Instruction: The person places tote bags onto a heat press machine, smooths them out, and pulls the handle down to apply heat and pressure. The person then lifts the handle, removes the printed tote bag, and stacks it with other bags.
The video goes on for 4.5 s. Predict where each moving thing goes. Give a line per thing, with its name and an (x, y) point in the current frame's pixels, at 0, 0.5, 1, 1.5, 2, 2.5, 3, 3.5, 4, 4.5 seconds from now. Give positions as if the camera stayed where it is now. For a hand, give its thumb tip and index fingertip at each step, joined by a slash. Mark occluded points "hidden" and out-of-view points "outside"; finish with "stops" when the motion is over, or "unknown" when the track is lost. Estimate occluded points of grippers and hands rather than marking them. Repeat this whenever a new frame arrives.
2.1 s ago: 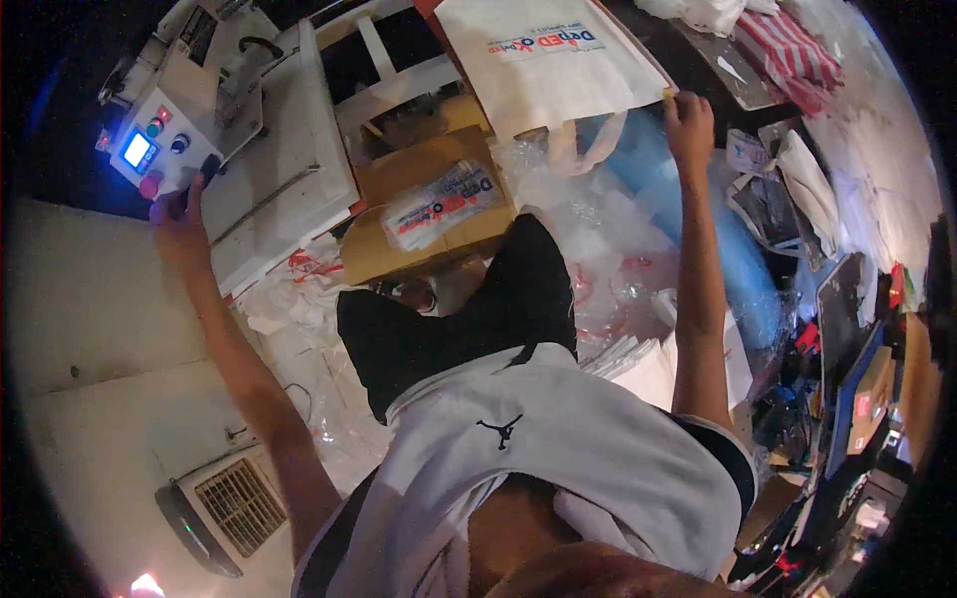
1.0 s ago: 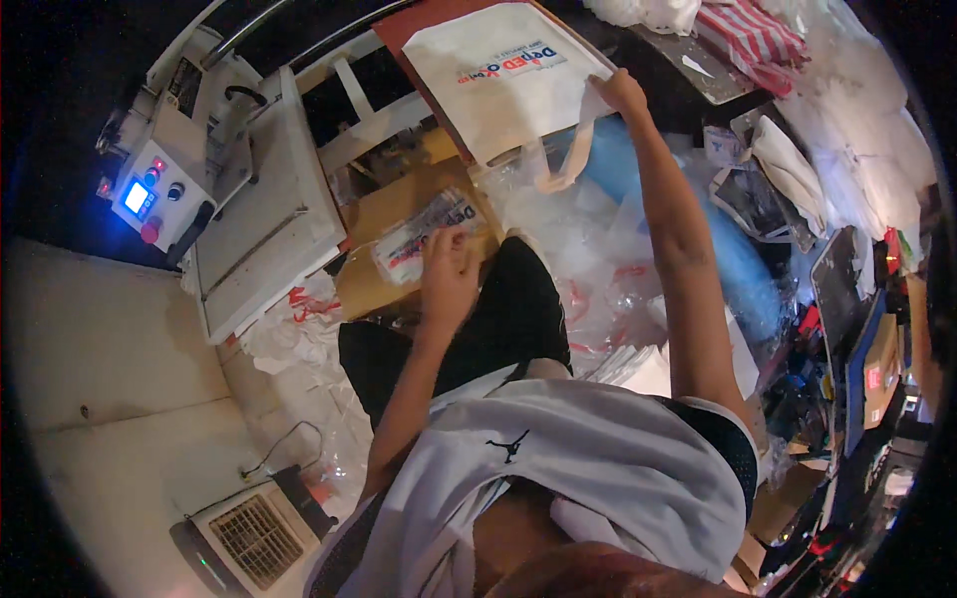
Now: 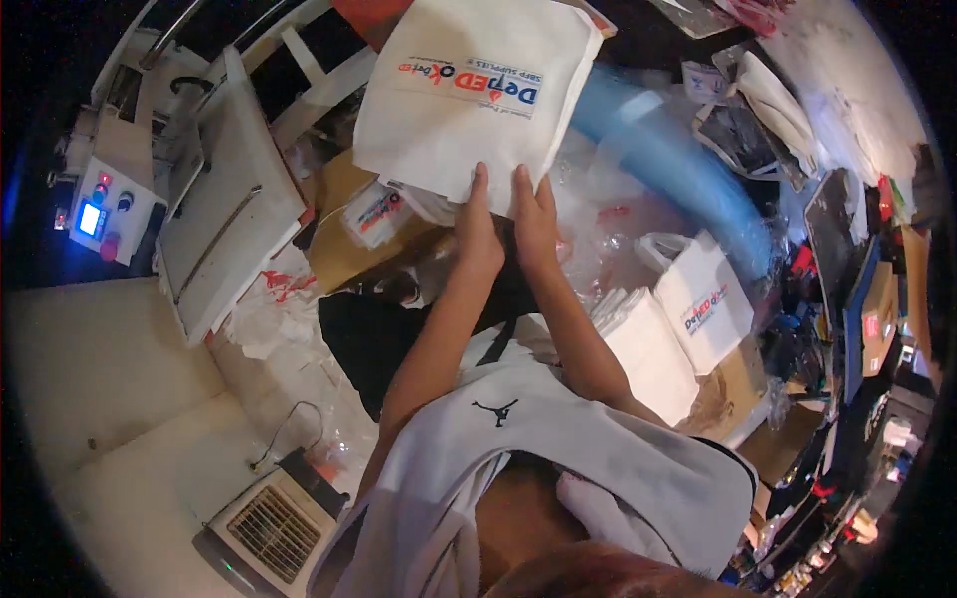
bunch of printed white tote bags: (471, 97) (482, 101) (764, 261) (701, 304) stops
white tote bag: hidden hidden hidden hidden hidden (637, 378) (686, 237) (480, 10) stops
left hand: (478, 170)/(484, 167) (483, 170)/(493, 168) (697, 214)/(695, 202) (589, 230)/(579, 217) (412, 208)/(410, 206) (461, 247)/(466, 248) (557, 132)/(577, 134) (416, 20)/(403, 22) (399, 218)/(398, 215) (371, 240)/(365, 239)
right hand: (525, 164)/(520, 157) (547, 45)/(558, 42) (825, 292)/(830, 290) (677, 344)/(684, 346) (694, 346)/(699, 356) (654, 302)/(654, 296) (812, 378)/(814, 357) (609, 68)/(626, 76) (531, 49)/(536, 60) (530, 43)/(541, 54)

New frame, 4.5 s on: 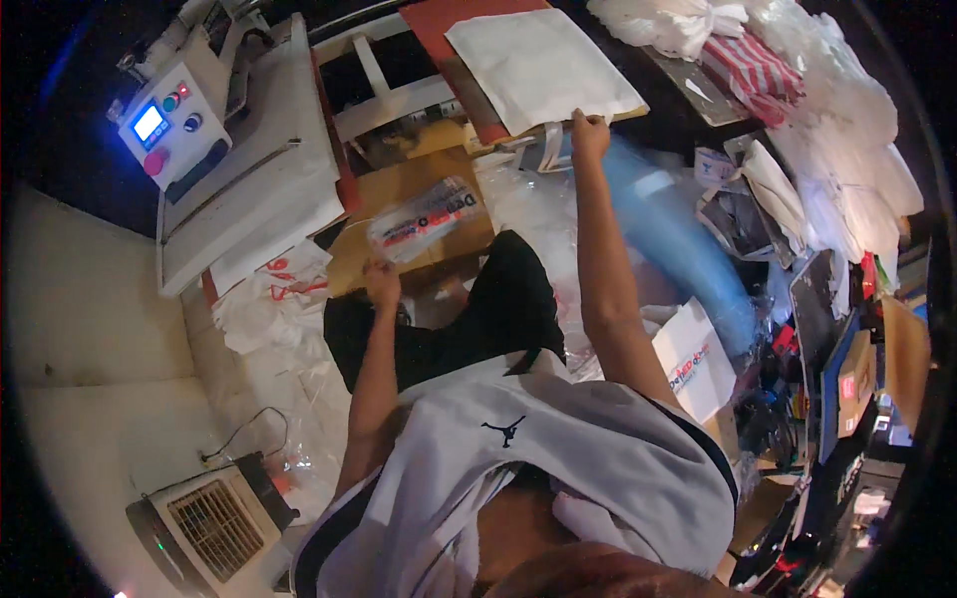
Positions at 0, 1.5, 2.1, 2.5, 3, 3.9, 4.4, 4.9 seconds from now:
heat press head with control box: (221, 135) (221, 135) (221, 135) (221, 135) (222, 129) (256, 133) (368, 34) (473, 17)
clear logo transfer film: (423, 220) (418, 220) (535, 23) (534, 66) (533, 67) (499, 54) (499, 54) hidden
left hand: (390, 257)/(383, 256) (400, 252)/(399, 246) (413, 297)/(410, 297) (406, 293)/(407, 292) (210, 178)/(198, 159) (269, 127)/(262, 117) (213, 197)/(212, 195) (228, 204)/(205, 208)
right hand: (574, 109)/(580, 120) (449, 245)/(447, 257) (559, 42)/(559, 41) (557, 66)/(574, 74) (517, 73)/(557, 62) (361, 50)/(369, 35) (379, 73)/(398, 51) (517, 31)/(524, 19)

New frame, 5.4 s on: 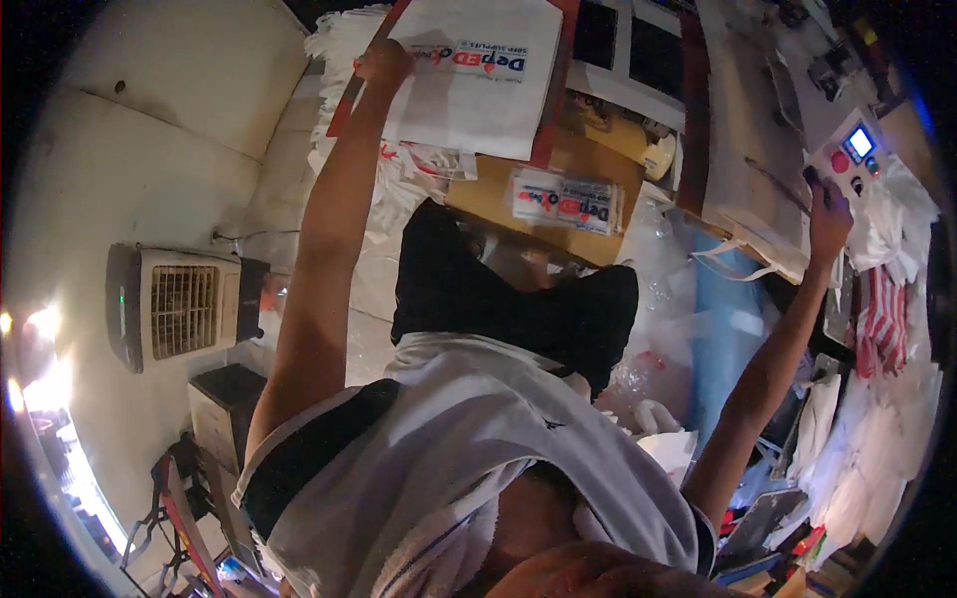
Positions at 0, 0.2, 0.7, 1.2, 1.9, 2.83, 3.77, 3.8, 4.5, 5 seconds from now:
white tote bag: hidden hidden hidden hidden (748, 416) (465, 63) (460, 72) (460, 71) (457, 87) (459, 80)
clear logo transfer film: (468, 60) (464, 57) (629, 211) hidden hidden hidden hidden hidden hidden hidden
left hand: (411, 54)/(388, 50) (405, 50)/(391, 43) (630, 270)/(631, 261) (621, 327)/(623, 326) (677, 295)/(684, 328) (337, 61)/(388, 51) (379, 125)/(399, 142) (380, 126)/(397, 145) (375, 120)/(381, 144) (374, 120)/(377, 147)
right hand: (817, 182)/(824, 177) (818, 184)/(827, 177) (785, 281)/(792, 277) (577, 446)/(582, 451) (714, 418)/(725, 396) (541, 88)/(558, 84) (539, 96)/(562, 84) (537, 97)/(561, 84) (528, 111)/(552, 98) (604, 212)/(618, 208)

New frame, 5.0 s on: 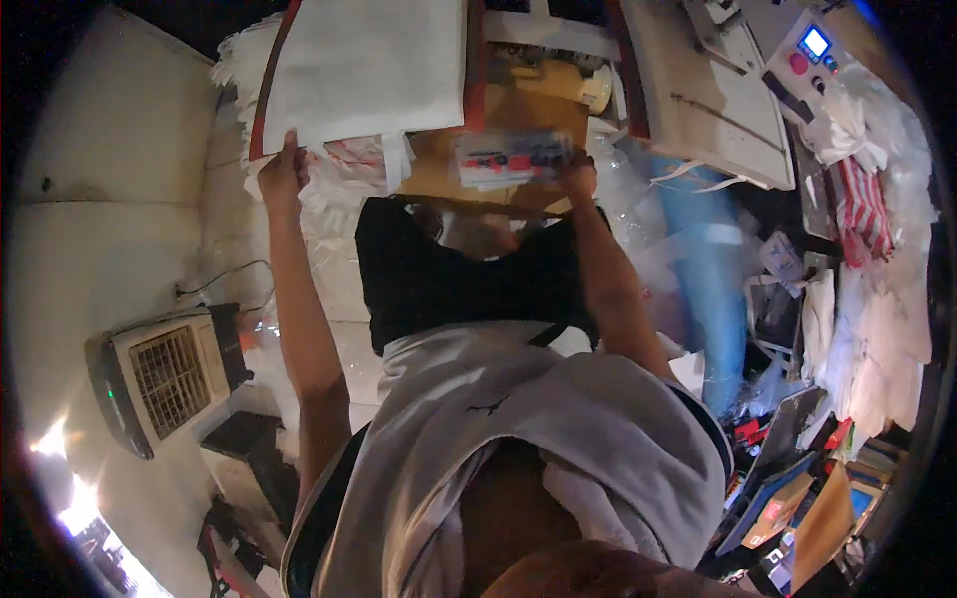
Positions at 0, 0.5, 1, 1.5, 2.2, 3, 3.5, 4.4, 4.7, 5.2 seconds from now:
heat press head with control box: (740, 72) (740, 72) (740, 72) (740, 72) (738, 43) (721, 29) outside outside stops
clear logo transfer film: hidden hidden hidden hidden hidden hidden (727, 93) (707, 83) (666, 95) hidden
clear logo transfer film: (516, 155) (566, 98) outside (365, 37) (371, 38) (364, 35) (364, 35) hidden hidden hidden
left hand: (293, 130)/(304, 156) (289, 134)/(307, 156) (259, 104)/(280, 115) (383, 47)/(351, 38) (392, 43)/(345, 37) (525, 15)/outside (629, 27)/(635, 6) (539, 50)/(525, 15) (665, 112)/(670, 111) (660, 112)/(666, 108)
right hand: (554, 158)/(568, 150) (575, 105)/(590, 82) outside (431, 13)/(444, 4) (784, 90)/(792, 87) (722, 62)/(721, 44) (746, 115)/(744, 113) (670, 70)/(675, 72) (684, 75)/(684, 75) (758, 249)/(752, 251)

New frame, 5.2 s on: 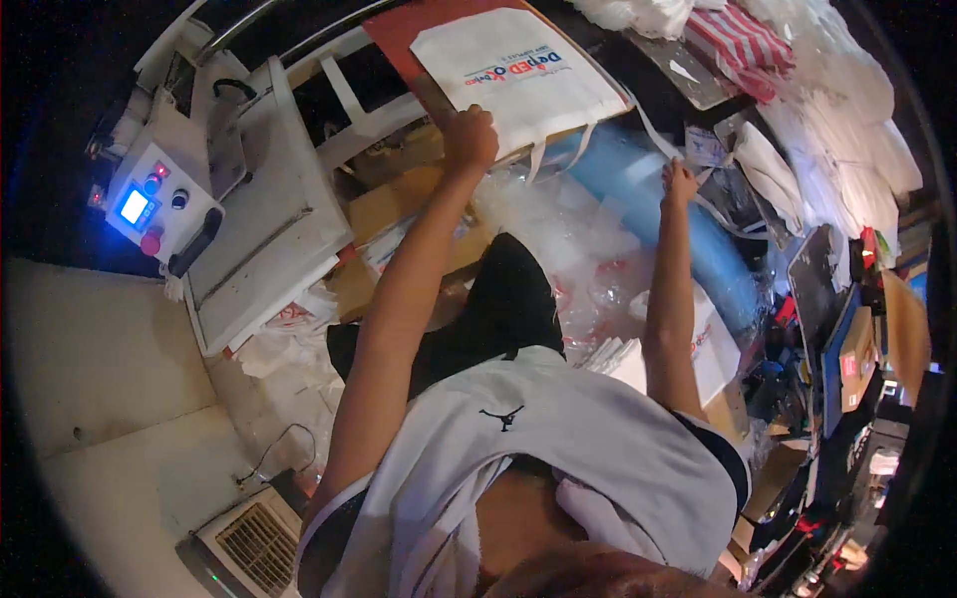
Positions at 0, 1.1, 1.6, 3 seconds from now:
white tote bag: hidden (689, 269) (593, 112) (517, 74)
left hand: (487, 129)/(491, 121) (595, 262)/(617, 306) (524, 104)/(512, 90) (404, 244)/(378, 248)
right hand: (669, 161)/(666, 167) (756, 327)/(750, 290) (702, 180)/(702, 171) (596, 203)/(599, 205)

